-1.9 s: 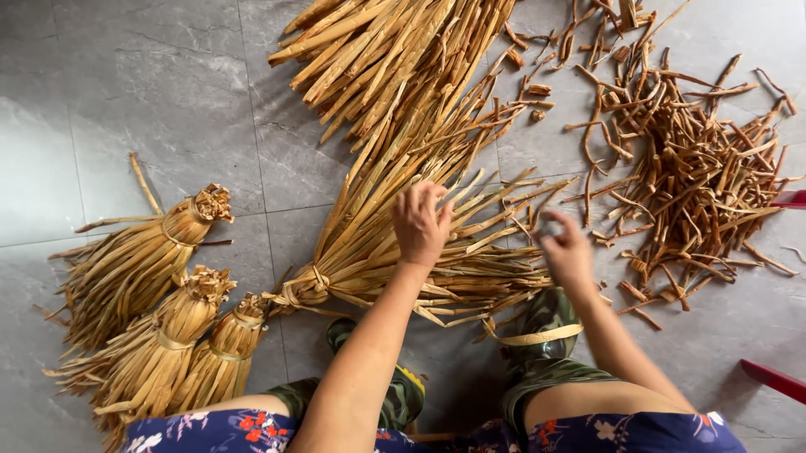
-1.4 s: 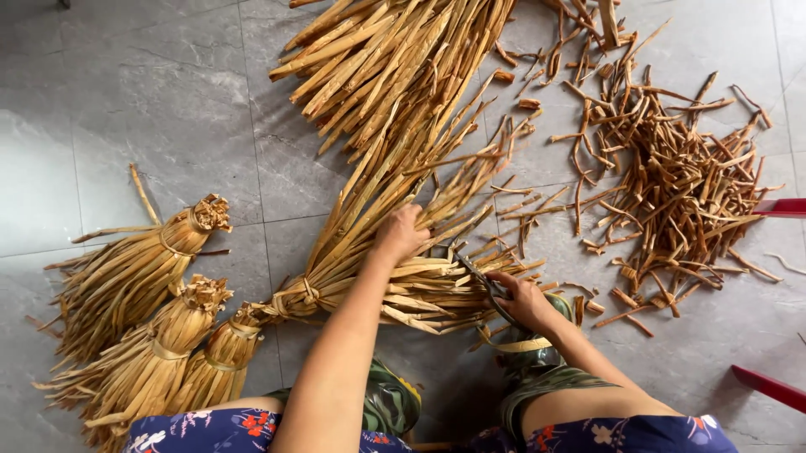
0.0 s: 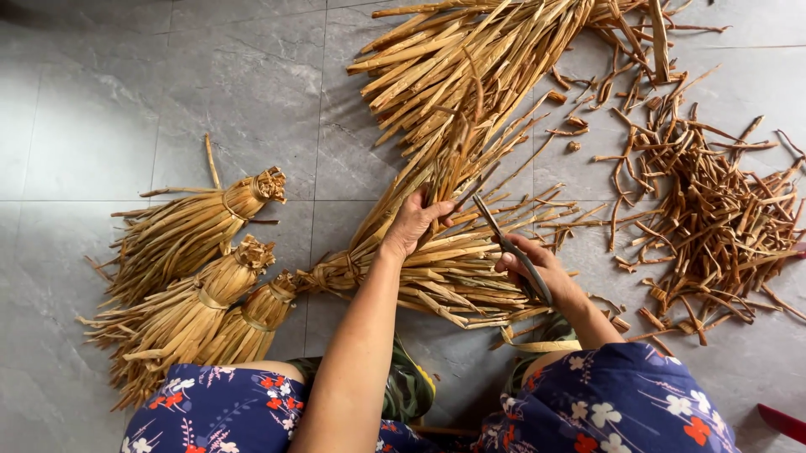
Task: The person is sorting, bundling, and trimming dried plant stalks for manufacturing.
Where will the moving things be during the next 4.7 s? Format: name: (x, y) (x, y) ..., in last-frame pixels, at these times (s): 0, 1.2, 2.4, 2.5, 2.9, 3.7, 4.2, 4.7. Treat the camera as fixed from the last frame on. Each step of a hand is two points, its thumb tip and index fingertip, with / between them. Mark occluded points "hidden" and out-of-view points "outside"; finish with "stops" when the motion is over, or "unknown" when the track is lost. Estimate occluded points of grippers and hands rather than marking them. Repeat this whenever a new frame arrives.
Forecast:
dark metal scissors: (504, 242) (563, 217) (530, 232) (527, 231) (547, 231) (513, 224) (545, 177) (625, 176)
tied bundle of dried stalks: (416, 245) (415, 243) (415, 244) (416, 244) (414, 243) (414, 242) (416, 250) (398, 289)
left hand: (451, 203)/(451, 193) (450, 198)/(459, 196) (457, 209)/(462, 195) (459, 209)/(462, 200) (455, 200)/(461, 198) (447, 193)/(453, 208) (452, 160)/(466, 157) (388, 147)/(407, 173)
right hand: (503, 255)/(496, 240) (550, 231)/(549, 209) (516, 251)/(523, 222) (514, 252)/(521, 223) (533, 251)/(535, 220) (501, 247)/(511, 214) (530, 203)/(534, 167) (591, 230)/(594, 144)

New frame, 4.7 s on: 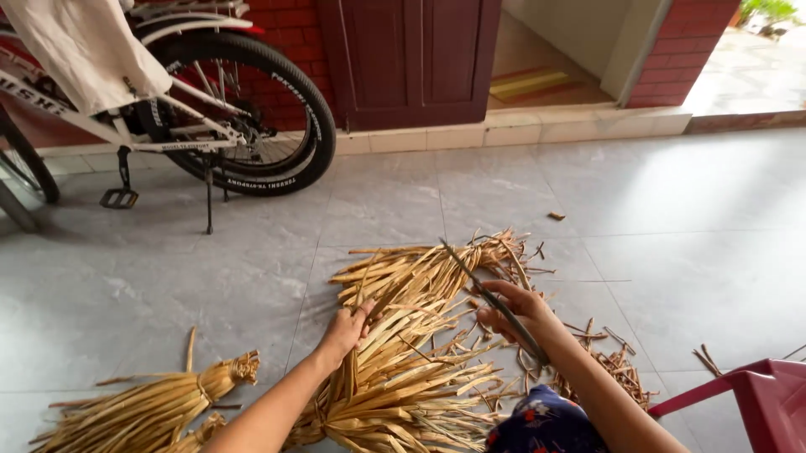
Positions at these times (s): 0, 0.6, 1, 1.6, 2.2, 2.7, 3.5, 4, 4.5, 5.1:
dark metal scissors: (486, 294) (461, 286) (458, 286) (440, 310) (462, 308) (443, 333) (447, 329) (462, 318) (450, 326) (485, 281)
tied bundle of dried stalks: (371, 384) (376, 385) (364, 362) (352, 363) (355, 366) (357, 370) (359, 379) (362, 381) (367, 395) (366, 383)
left hand: (373, 302)/(379, 324) (350, 290)/(360, 311) (341, 280)/(349, 281) (363, 294)/(366, 290) (374, 303)/(376, 294) (384, 311)/(381, 305) (390, 315)/(387, 310) (373, 311)/(393, 302) (400, 354)/(417, 345) (334, 299)/(363, 299)
right hand: (477, 313)/(474, 288) (449, 298)/(450, 276) (450, 308)/(451, 278) (435, 334)/(438, 303) (456, 341)/(455, 305) (440, 357)/(442, 329) (435, 363)/(444, 321) (455, 338)/(458, 313) (458, 334)/(449, 324) (482, 290)/(477, 285)

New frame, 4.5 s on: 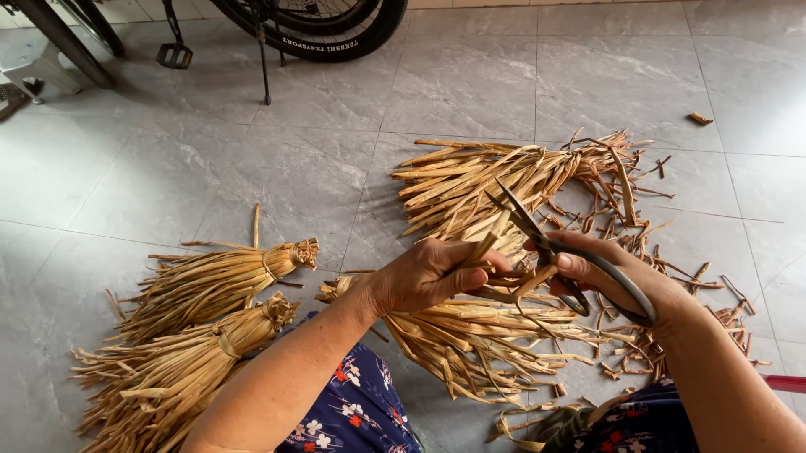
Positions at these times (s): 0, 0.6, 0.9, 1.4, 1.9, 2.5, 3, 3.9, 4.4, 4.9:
dark metal scissors: (548, 247) (617, 198) (583, 250) (545, 218) (522, 250) (564, 296) (551, 357) (565, 382) (541, 383) (539, 356)
tied bundle of dried stalks: (438, 308) (436, 293) (453, 289) (449, 318) (455, 313) (460, 317) (432, 350) (425, 358) (436, 342) (439, 342)
left hand: (488, 276)/(509, 265) (412, 193)/(445, 198) (440, 250)/(448, 215) (431, 266)/(434, 275) (467, 249)/(472, 247) (510, 392)/(506, 373) (457, 327)/(441, 298) (446, 327)/(442, 325) (471, 305)/(469, 307) (474, 307)/(469, 312)
right hand: (560, 260)/(544, 242) (613, 209)/(600, 201) (559, 245)/(561, 245) (537, 221)/(531, 226) (506, 271)/(519, 235) (550, 296)/(548, 291) (537, 358)/(539, 351) (550, 381)/(549, 376) (534, 388)/(532, 374) (531, 366)/(532, 352)

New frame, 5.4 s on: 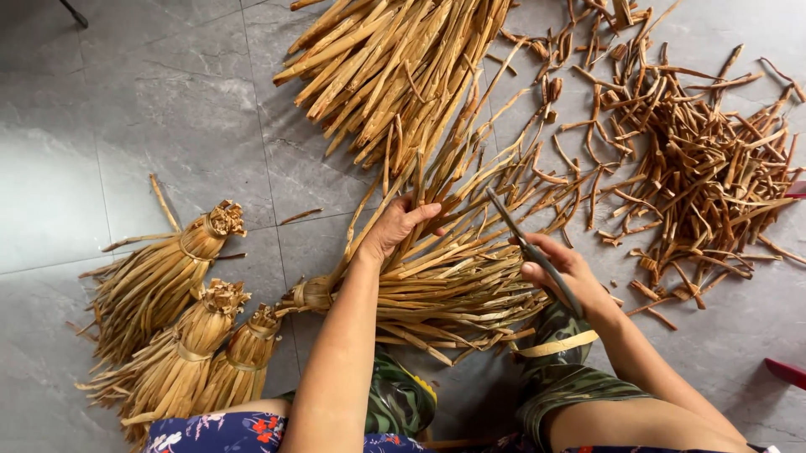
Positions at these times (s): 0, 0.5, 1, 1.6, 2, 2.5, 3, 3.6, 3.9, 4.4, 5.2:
dark metal scissors: (526, 247) (524, 227) (532, 233) (543, 230) (550, 212) (558, 212) (569, 223) (553, 223) (588, 209) (558, 239) (585, 221)
left hand: (439, 207)/(441, 210) (440, 217)/(446, 213) (438, 222)/(447, 220) (442, 217)/(450, 208) (444, 230)/(453, 222) (451, 232)/(458, 229) (454, 216)/(462, 218) (463, 225)/(464, 222) (461, 223)/(463, 220) (463, 214)/(467, 212) (487, 233)/(496, 183)
right hand: (526, 268)/(518, 242) (523, 238)/(510, 227) (536, 243)/(519, 229) (534, 248)/(524, 229) (550, 226)/(535, 206) (546, 228)/(543, 209) (560, 240)/(557, 211) (530, 235)/(537, 212) (568, 223)/(568, 204) (547, 256)/(545, 230) (585, 238)/(577, 211)

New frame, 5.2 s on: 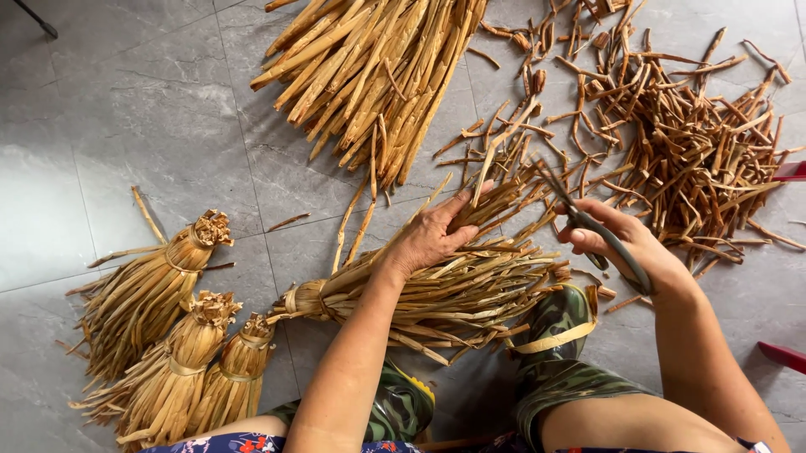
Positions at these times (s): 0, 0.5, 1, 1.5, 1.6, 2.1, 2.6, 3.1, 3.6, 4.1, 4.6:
dark metal scissors: (577, 216) (578, 205) (503, 276) (534, 281) (542, 267) (617, 214) (543, 233) (534, 238) (539, 223) (524, 231) (518, 234)
left hand: (478, 231)/(485, 181) (497, 253)/(520, 214) (498, 254)/(489, 249) (427, 221)/(366, 193) (450, 237)/(403, 208) (452, 232)/(455, 226) (441, 206)/(446, 208) (446, 212)/(449, 208) (448, 214)/(452, 209) (444, 205)/(455, 213) (450, 211)/(456, 212)
right hand: (577, 234)/(569, 206) (569, 223)/(564, 211) (494, 287)/(502, 265) (515, 289)/(512, 272) (530, 282)/(529, 264) (595, 224)/(597, 214) (532, 262)/(544, 220) (525, 260)/(530, 232) (523, 240)/(528, 215) (506, 254)/(521, 217) (503, 252)/(516, 222)

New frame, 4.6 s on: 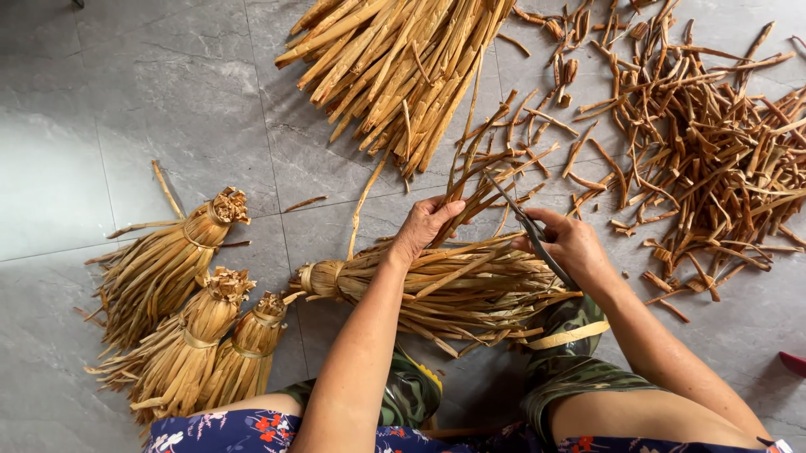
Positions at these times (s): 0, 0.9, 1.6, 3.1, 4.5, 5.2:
dark metal scissors: (530, 229) (556, 213) (559, 191) (530, 224) (571, 217) (535, 223)
tied bundle of dried stalks: (428, 277) (426, 279) (429, 279) (428, 267) (338, 214) outside
single long dried stalk: (360, 203) (360, 203) (360, 203) (479, 99) hidden hidden
left hand: (462, 204)/(468, 205) (471, 213)/(474, 208) (485, 233)/(484, 228) (468, 203)/(476, 197) (275, 260)/(262, 228) (61, 258)/(147, 217)
right hand: (515, 247)/(528, 217) (534, 230)/(546, 197) (547, 209)/(547, 187) (525, 238)/(519, 218) (558, 229)/(555, 215) (530, 250)/(528, 218)

